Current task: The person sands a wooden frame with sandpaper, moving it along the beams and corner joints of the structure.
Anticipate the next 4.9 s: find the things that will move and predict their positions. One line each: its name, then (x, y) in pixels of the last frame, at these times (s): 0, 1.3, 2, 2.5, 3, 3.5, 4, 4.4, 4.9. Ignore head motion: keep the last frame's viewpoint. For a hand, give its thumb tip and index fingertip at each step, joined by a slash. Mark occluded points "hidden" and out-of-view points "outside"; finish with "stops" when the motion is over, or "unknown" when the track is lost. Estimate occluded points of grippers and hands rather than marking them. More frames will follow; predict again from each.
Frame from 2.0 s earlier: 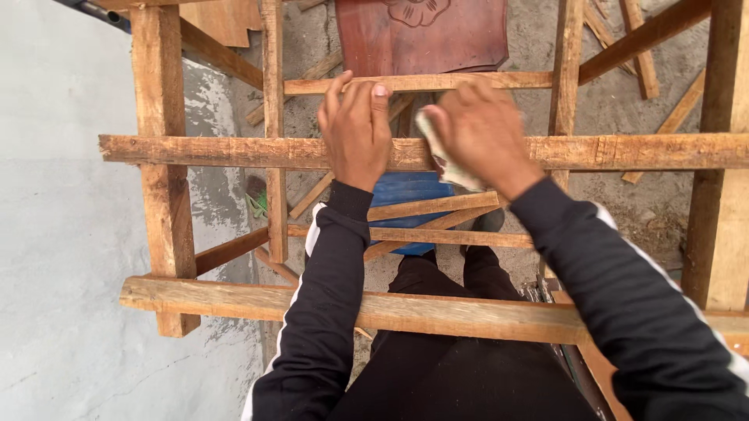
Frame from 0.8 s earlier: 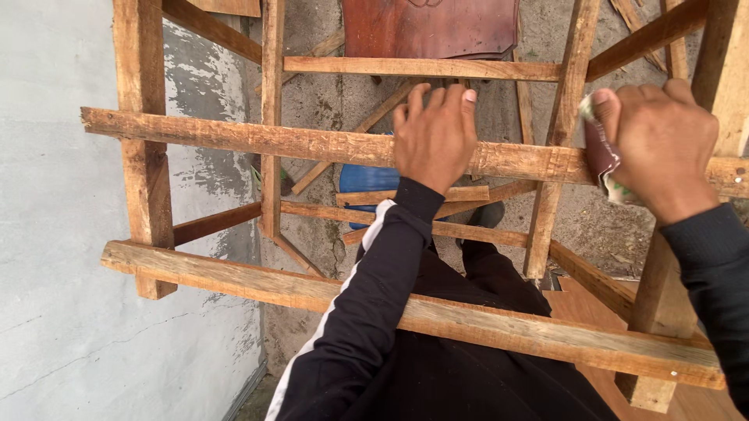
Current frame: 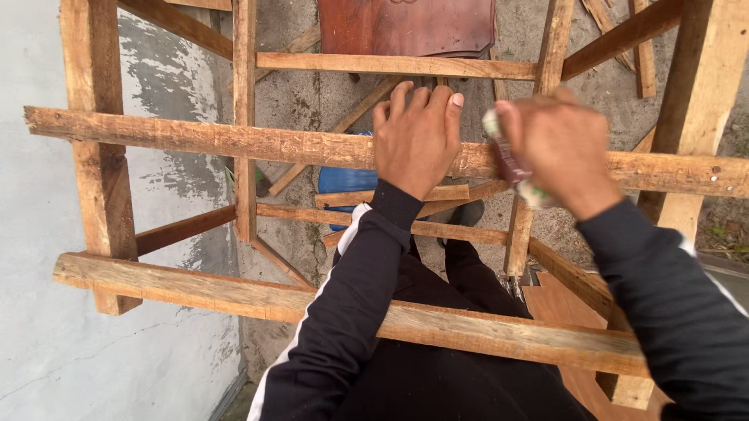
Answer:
folded maroon sandpaper sheet: (515, 158) (514, 154) (606, 160) (673, 157) (673, 161) (632, 153) (629, 150) (649, 152) (555, 142)
left hand: (455, 102)/(445, 103) (481, 82)/(467, 91) (525, 120)/(514, 107) (562, 118)/(545, 113) (574, 111)/(553, 123) (572, 109)/(552, 119) (583, 105)/(565, 111) (573, 107)/(558, 116) (527, 88)/(516, 93)
right hand: (506, 110)/(522, 131) (515, 102)/(532, 131) (604, 103)/(613, 131) (679, 99)/(686, 135) (685, 99)/(686, 131) (630, 96)/(641, 118) (625, 100)/(648, 104) (611, 192)/(635, 130) (524, 169)/(535, 150)

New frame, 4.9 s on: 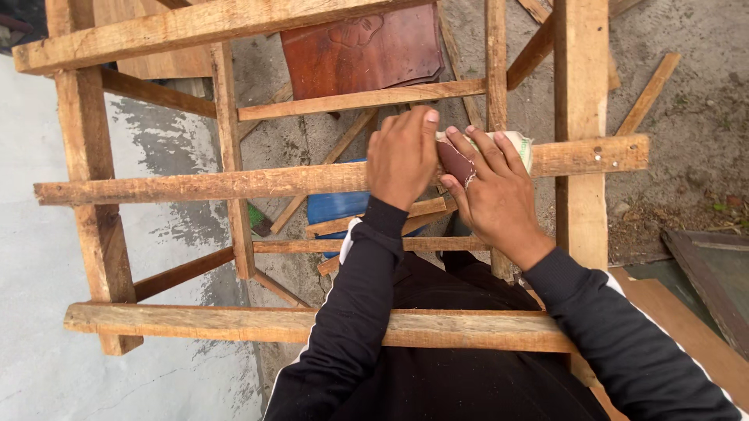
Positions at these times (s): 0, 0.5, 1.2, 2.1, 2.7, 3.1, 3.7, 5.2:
folded maroon sandpaper sheet: (474, 156) (485, 150) (532, 151) (476, 157) (486, 163) (469, 158) (473, 167) (501, 157)
left hand: (429, 113)/(429, 118) (431, 108)/(434, 112) (436, 128)/(430, 135) (411, 114)/(418, 121) (338, 140)/(342, 143) (338, 138)/(344, 143) (340, 142)/(347, 149) (344, 141)/(347, 153)
right hand: (448, 183)/(461, 165) (467, 173)/(473, 153) (497, 164)/(505, 152) (444, 187)/(467, 144) (493, 116)/(482, 128) (462, 147)/(459, 128) (474, 156)/(461, 136) (450, 132)/(475, 143)

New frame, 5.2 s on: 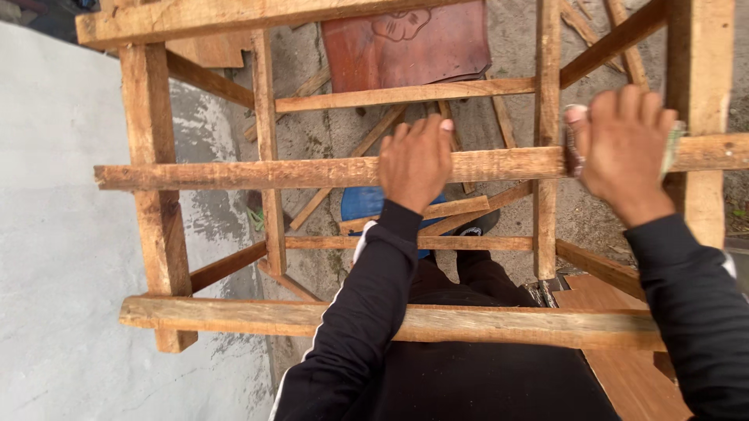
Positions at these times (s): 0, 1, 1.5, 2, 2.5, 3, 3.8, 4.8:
folded maroon sandpaper sheet: (614, 143) (550, 145) (530, 147) (592, 137) (650, 135) (656, 136) (626, 133) (530, 144)
left hand: (450, 122)/(442, 136) (439, 116)/(437, 123) (442, 119)/(439, 125) (516, 116)/(509, 113) (569, 116)/(547, 124) (576, 114)/(549, 121) (503, 134)/(491, 128) (427, 129)/(421, 124)
right hand: (558, 116)/(579, 129) (492, 121)/(513, 137) (473, 128)/(497, 143) (537, 114)/(554, 129) (600, 115)/(617, 127) (612, 115)/(631, 131) (571, 114)/(589, 133) (494, 126)/(515, 138)

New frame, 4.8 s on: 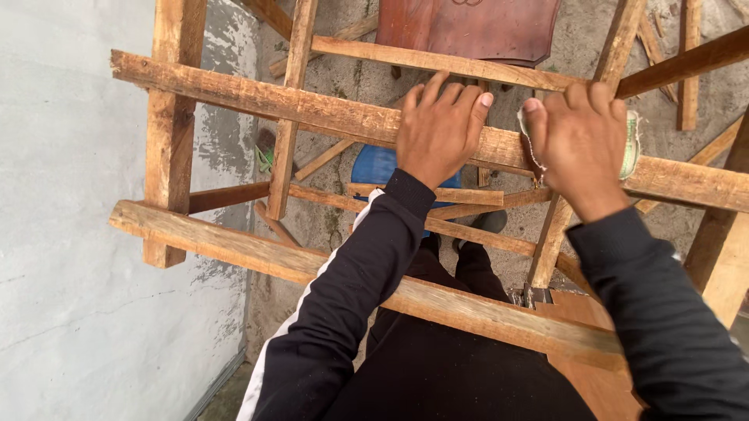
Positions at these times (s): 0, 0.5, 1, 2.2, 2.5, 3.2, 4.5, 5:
folded maroon sandpaper sheet: (579, 143) (564, 144) (538, 148) (532, 145) (548, 151) (500, 138) (689, 150) (689, 153)
left hand: (486, 96)/(476, 92) (477, 91)/(469, 104) (445, 80)/(443, 88) (441, 74)/(435, 62) (445, 73)/(441, 59) (436, 71)/(431, 61) (592, 180)/(599, 114) (598, 133)/(581, 111)
right hand: (548, 114)/(563, 134) (533, 107)/(548, 130) (516, 122)/(534, 136) (515, 106)/(527, 138) (525, 101)/(539, 151) (461, 98)/(485, 119) (642, 110)/(670, 119) (667, 176)/(657, 171)

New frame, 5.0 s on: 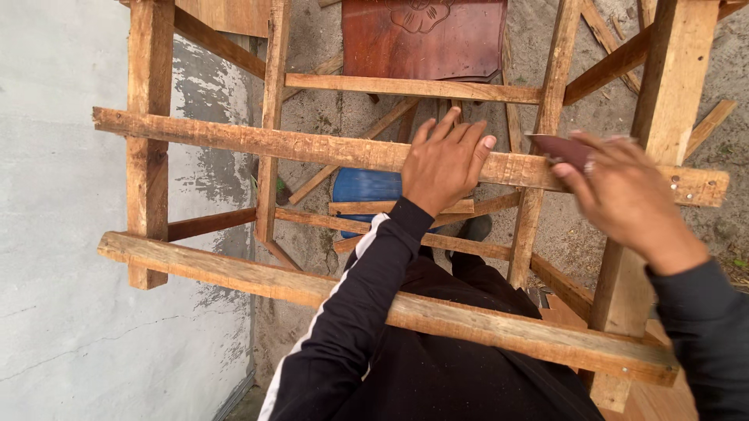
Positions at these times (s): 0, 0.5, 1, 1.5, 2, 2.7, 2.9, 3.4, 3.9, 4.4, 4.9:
folded maroon sandpaper sheet: (573, 152) (611, 154) (570, 150) (511, 139) (472, 143) (483, 145) (441, 139) (418, 147) (416, 147) (367, 135) (350, 136)
left hand: (491, 141)/(484, 122) (486, 132)/(478, 121) (482, 132)/(474, 127) (447, 148)/(451, 125) (377, 151)/(381, 130) (374, 145)/(374, 141) (355, 149)/(361, 126) (329, 150)/(332, 131) (284, 140)/(290, 113) (260, 126)/(274, 119) (257, 123)/(270, 118)
right hand: (553, 175)/(556, 170) (599, 170)/(621, 187) (552, 166)/(580, 189) (505, 160)/(538, 180) (467, 154)/(488, 182) (469, 161)/(496, 187) (442, 158)/(461, 178) (403, 159)/(425, 163) (398, 151)/(421, 163) (354, 150)/(385, 172) (343, 151)/(376, 169)

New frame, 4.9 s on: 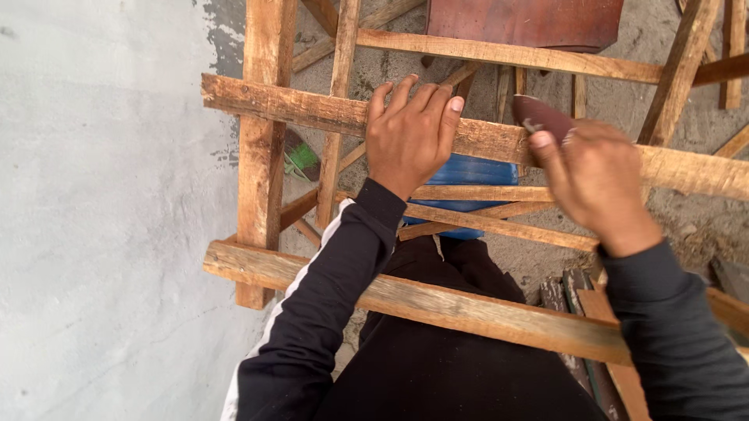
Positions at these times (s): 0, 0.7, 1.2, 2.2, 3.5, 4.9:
folded maroon sandpaper sheet: (544, 122) (557, 129) (482, 108) (426, 95) (343, 101) (305, 101)
left hand: (456, 103)/(446, 95) (460, 108)/(448, 101) (410, 122)/(412, 78) (296, 81)/(298, 52) (205, 83)/(244, 50) (257, 93)/(267, 64)
right hand: (548, 143)/(564, 163) (555, 147)/(577, 170) (480, 129)/(505, 160) (424, 122)/(455, 148) (327, 138)/(328, 81) (301, 87)/(305, 68)

